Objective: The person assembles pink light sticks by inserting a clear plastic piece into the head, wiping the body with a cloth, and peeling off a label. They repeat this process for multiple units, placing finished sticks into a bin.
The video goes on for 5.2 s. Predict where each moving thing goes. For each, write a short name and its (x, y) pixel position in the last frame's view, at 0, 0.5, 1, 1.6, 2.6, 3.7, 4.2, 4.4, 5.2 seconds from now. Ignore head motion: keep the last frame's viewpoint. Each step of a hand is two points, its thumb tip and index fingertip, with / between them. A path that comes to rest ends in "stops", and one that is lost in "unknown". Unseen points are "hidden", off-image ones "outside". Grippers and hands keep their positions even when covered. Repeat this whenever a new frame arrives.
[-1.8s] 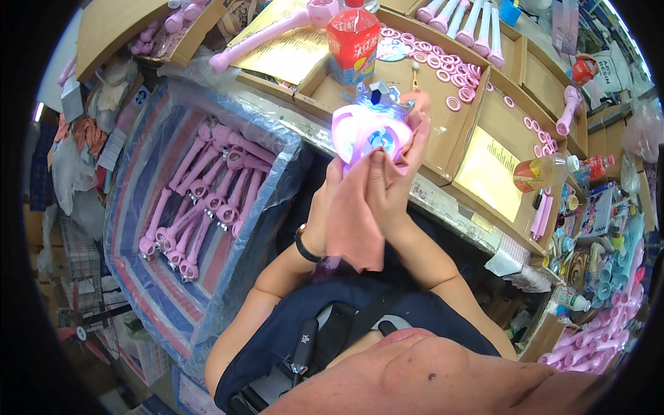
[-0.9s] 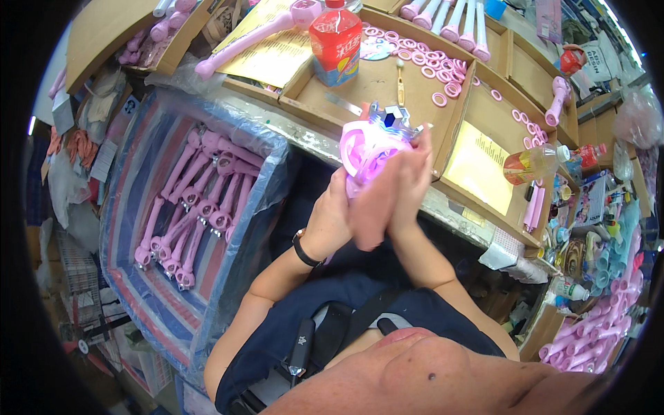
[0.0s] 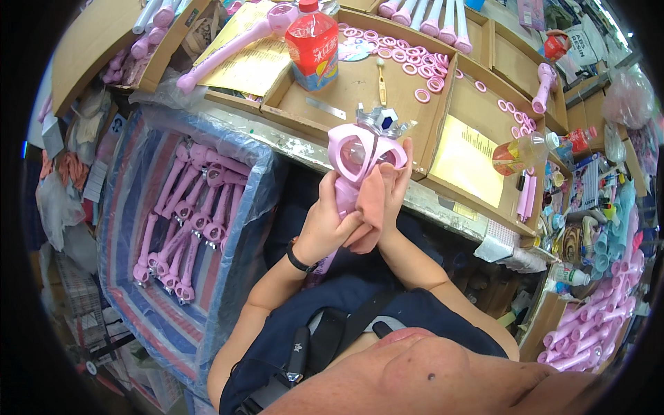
pink light stick with silver crown: (351, 189) (360, 202) (360, 213) (348, 195) (335, 197) (390, 169) (387, 174) (386, 174) (386, 182)
salmon-pink cloth: (371, 205) (404, 203) (405, 209) (372, 216) (418, 108) (375, 133) stops
small yellow-handled knife: (463, 210) (463, 210) (463, 210) (463, 210) hidden (462, 219) (451, 239) (441, 249) (401, 219)
left hand: (364, 215)/(335, 171) (376, 224)/(349, 168) (371, 233)/(369, 190) (351, 200)/(340, 163) (326, 168)/(354, 186) (391, 230)/(386, 195) (385, 215)/(393, 204) (380, 205)/(395, 207) (376, 206)/(388, 200)
right hand: (391, 149)/(403, 134) (410, 148)/(367, 120) (426, 160)/(385, 117) (396, 169)/(408, 136) (459, 44)/(463, 34) (452, 227)/(459, 213) (457, 238)/(452, 241) (448, 249)/(443, 252) (399, 226)/(405, 222)

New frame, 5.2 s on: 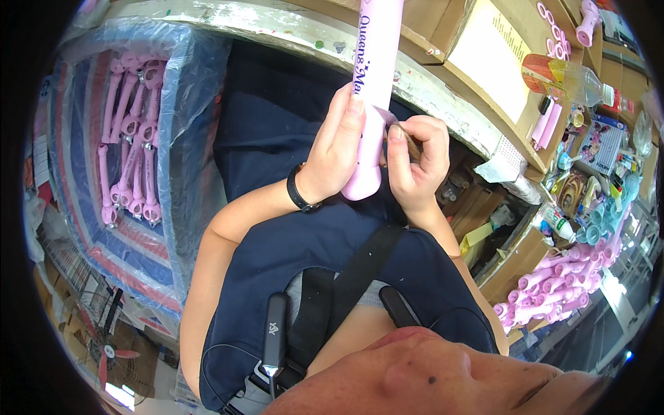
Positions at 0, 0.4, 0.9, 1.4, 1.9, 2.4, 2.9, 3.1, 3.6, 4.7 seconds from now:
pink light stick with silver crown: (377, 62) (376, 64) (375, 65) (373, 63) (363, 65) (362, 65) (364, 62) (364, 61) (361, 53) (362, 35)
small yellow-handled knife: (399, 132) (405, 133) (396, 135) (412, 120) (442, 112) (415, 123) (472, 132) (470, 122) (473, 117) (473, 117)
left hand: (357, 100)/(376, 90) (356, 101)/(377, 89) (354, 102)/(375, 93) (347, 100)/(373, 101) (321, 90)/(377, 89) (325, 92)/(372, 118) (330, 92)/(368, 114) (330, 94)/(366, 117) (317, 89)/(370, 98) (312, 105)/(360, 96)
right hand: (391, 130)/(400, 126) (394, 131)/(404, 127) (389, 131)/(398, 131) (397, 128)/(405, 127) (436, 115)/(442, 117) (408, 127)/(417, 122) (461, 114)/(469, 112) (460, 113)/(476, 107) (382, 130)/(382, 92) (423, 110)/(409, 106)

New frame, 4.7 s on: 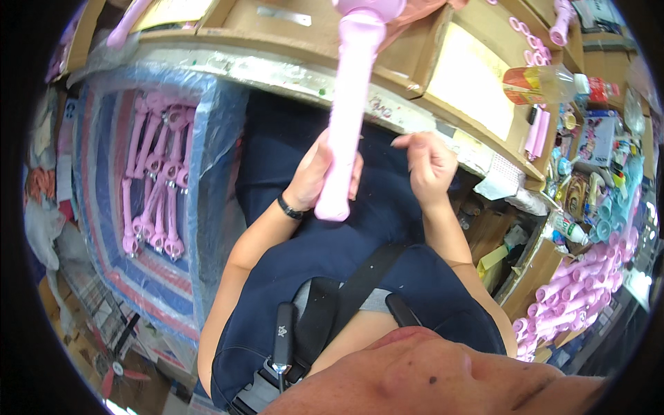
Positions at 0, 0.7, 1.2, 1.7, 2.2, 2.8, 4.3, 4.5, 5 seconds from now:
pink light stick with silver crown: (354, 81) (341, 69) (340, 71) (339, 70) (339, 70) (338, 70) (245, 153) stops
clear label with black print: hidden hidden hidden hidden (473, 52) (469, 49) (340, 140) stops
left hand: (318, 142)/(360, 134) (318, 174)/(347, 142) (326, 174)/(347, 133) (330, 168)/(346, 124) (332, 169)/(347, 123) (351, 99)/(344, 79) (269, 178)/(240, 118) stops
right hand: (411, 138)/(400, 136) (465, 49)/(478, 35) (472, 49)/(473, 36) (474, 51)/(469, 34) (477, 55)/(474, 42) (474, 59)/(469, 43) (362, 131)/(366, 126) stops

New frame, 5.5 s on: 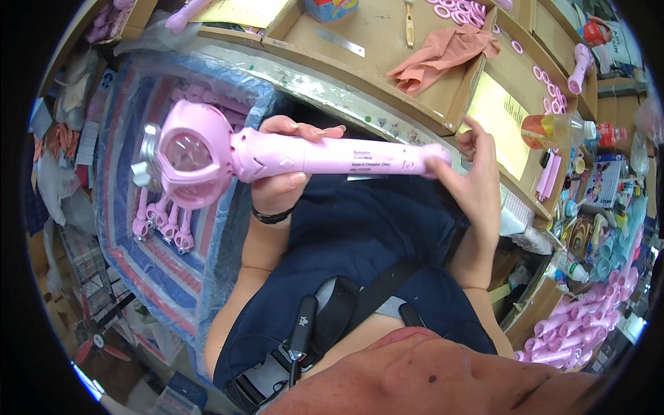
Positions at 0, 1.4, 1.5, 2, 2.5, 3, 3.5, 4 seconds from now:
pink light stick with silver crown: (290, 156) (284, 88) (285, 99) (271, 117) (266, 125) (264, 136) stops
clear label with black print: (370, 163) (349, 140) (349, 142) (368, 147) (365, 162) (365, 172) (368, 173) (370, 168)
left hand: (302, 180)/(292, 120) (268, 122)/(317, 67) (269, 130)/(313, 72) (362, 136)/(290, 79) (344, 151)/(264, 78) (345, 168)/(269, 86) stops
right hand: (427, 162)/(461, 120) (371, 177)/(392, 141) (375, 168)/(395, 136) (375, 160)/(383, 154) (420, 182)/(440, 171) (395, 179)/(400, 169) (393, 175)/(399, 169) (384, 188)/(392, 177)

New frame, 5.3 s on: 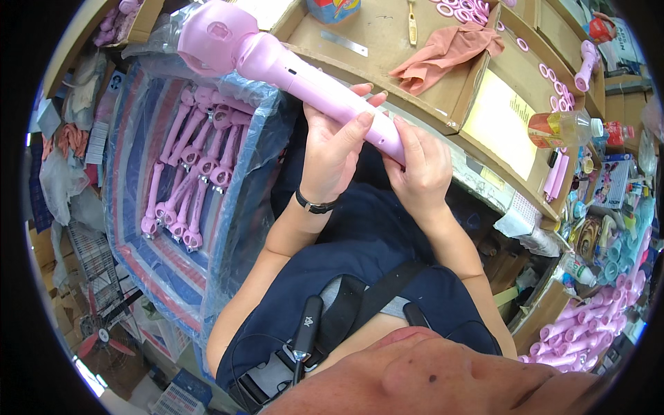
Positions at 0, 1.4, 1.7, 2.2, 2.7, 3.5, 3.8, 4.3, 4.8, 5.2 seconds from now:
pink light stick with silver crown: (301, 81) (359, 91) (359, 92) (368, 93) (389, 95) (379, 100) (378, 100) (338, 94) (374, 124) (381, 127)
clear label with black print: hidden (370, 150) (370, 151) (373, 149) (389, 152) (380, 150) (380, 149) (362, 142) (372, 176) (379, 181)
left hand: (360, 115)/(332, 73) (379, 171)/(358, 86) (378, 171)/(359, 88) (382, 167)/(371, 91) (391, 167)/(385, 101) (390, 154)/(383, 103) (390, 157)/(381, 101) (382, 153)/(345, 90) (382, 187)/(367, 130) (386, 198)/(365, 127)
right hand: (389, 149)/(398, 118) (391, 187)/(401, 172) (389, 189)/(399, 177) (386, 197)/(412, 166) (386, 205)/(413, 137) (386, 198)/(409, 134) (386, 200)/(408, 135) (388, 183)/(407, 142) (395, 219)/(402, 178) (397, 218)/(404, 199)

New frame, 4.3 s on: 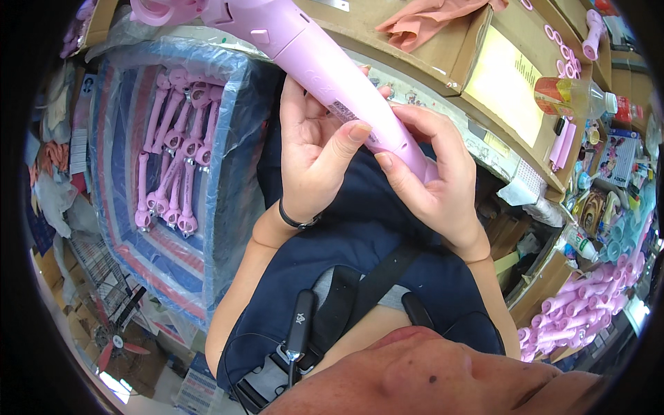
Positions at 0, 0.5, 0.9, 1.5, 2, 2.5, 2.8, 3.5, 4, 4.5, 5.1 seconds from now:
pink light stick with silver crown: (311, 57) (359, 89) (368, 92) (353, 92) stops
clear label with black print: (345, 113) (360, 152) (369, 157) (369, 146) (370, 146) (370, 146) (367, 150) (363, 155) stops
left hand: (370, 125)/(320, 51) (373, 165)/(351, 95) (379, 177)/(349, 93) (378, 168)/(333, 90) (383, 169)/(331, 93) (377, 166)/(333, 91) (375, 171)/(336, 91) (376, 184)/(332, 88) stops
right hand: (380, 159)/(401, 110) (390, 199)/(397, 151) (392, 198)/(400, 177) (392, 189)/(393, 174) (396, 187)/(392, 177) (395, 186)/(393, 175) (400, 191)/(399, 180) (404, 200)/(395, 188) (391, 196)/(390, 187) (428, 196)/(417, 208) (390, 197)/(388, 183)

